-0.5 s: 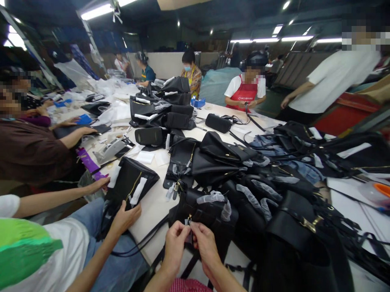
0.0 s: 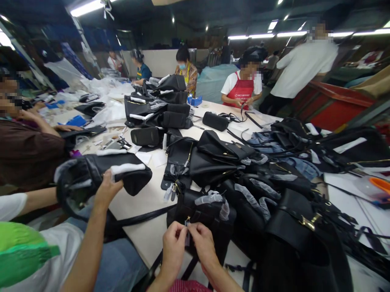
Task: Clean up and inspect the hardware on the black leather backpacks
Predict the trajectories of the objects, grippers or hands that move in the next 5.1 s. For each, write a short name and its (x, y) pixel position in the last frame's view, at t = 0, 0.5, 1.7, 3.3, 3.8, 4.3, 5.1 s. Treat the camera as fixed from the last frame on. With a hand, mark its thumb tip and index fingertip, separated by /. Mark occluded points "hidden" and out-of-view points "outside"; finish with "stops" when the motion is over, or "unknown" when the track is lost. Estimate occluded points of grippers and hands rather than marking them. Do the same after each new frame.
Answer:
small piece of white wrapping paper: (187, 234) (189, 233) (188, 226) hidden hidden (190, 228) (187, 231)
strip of clear tape: hidden hidden hidden outside outside outside (187, 231)
left hand: (187, 227)/(185, 235) (188, 225)/(186, 233) (185, 229)/(192, 227) unknown
right hand: (189, 222)/(189, 232) (190, 218)/(189, 232) (190, 219)/(191, 229) outside outside outside (191, 230)/(193, 238)

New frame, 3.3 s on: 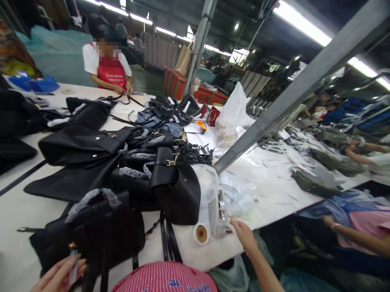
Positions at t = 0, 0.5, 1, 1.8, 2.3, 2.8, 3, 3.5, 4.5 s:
black leather backpack with wrapped handle: (91, 239) (91, 239) (91, 239) (91, 239) (91, 239) (91, 239) (91, 239) (91, 239) (78, 273)
small piece of white wrapping paper: hidden hidden (58, 274) (61, 279) (63, 290) (62, 283) (59, 287) (64, 280) outside
strip of clear tape: (229, 219) (232, 234) (187, 245) (62, 277) (65, 285) hidden hidden hidden hidden
right hand: (231, 218)/(233, 229) (233, 232)/(232, 238) (141, 251)/(151, 258) (71, 268)/(75, 276) (72, 273)/(79, 278) (54, 287)/(69, 283) (51, 289)/(69, 281) (57, 281)/(77, 275) (63, 239)/(58, 241)

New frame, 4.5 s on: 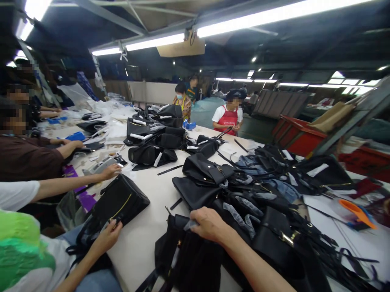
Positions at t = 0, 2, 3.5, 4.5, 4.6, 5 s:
black leather backpack with wrapped handle: (189, 258) (267, 233) stops
black leather backpack with gold buckle: (283, 251) hidden (231, 291) outside outside outside

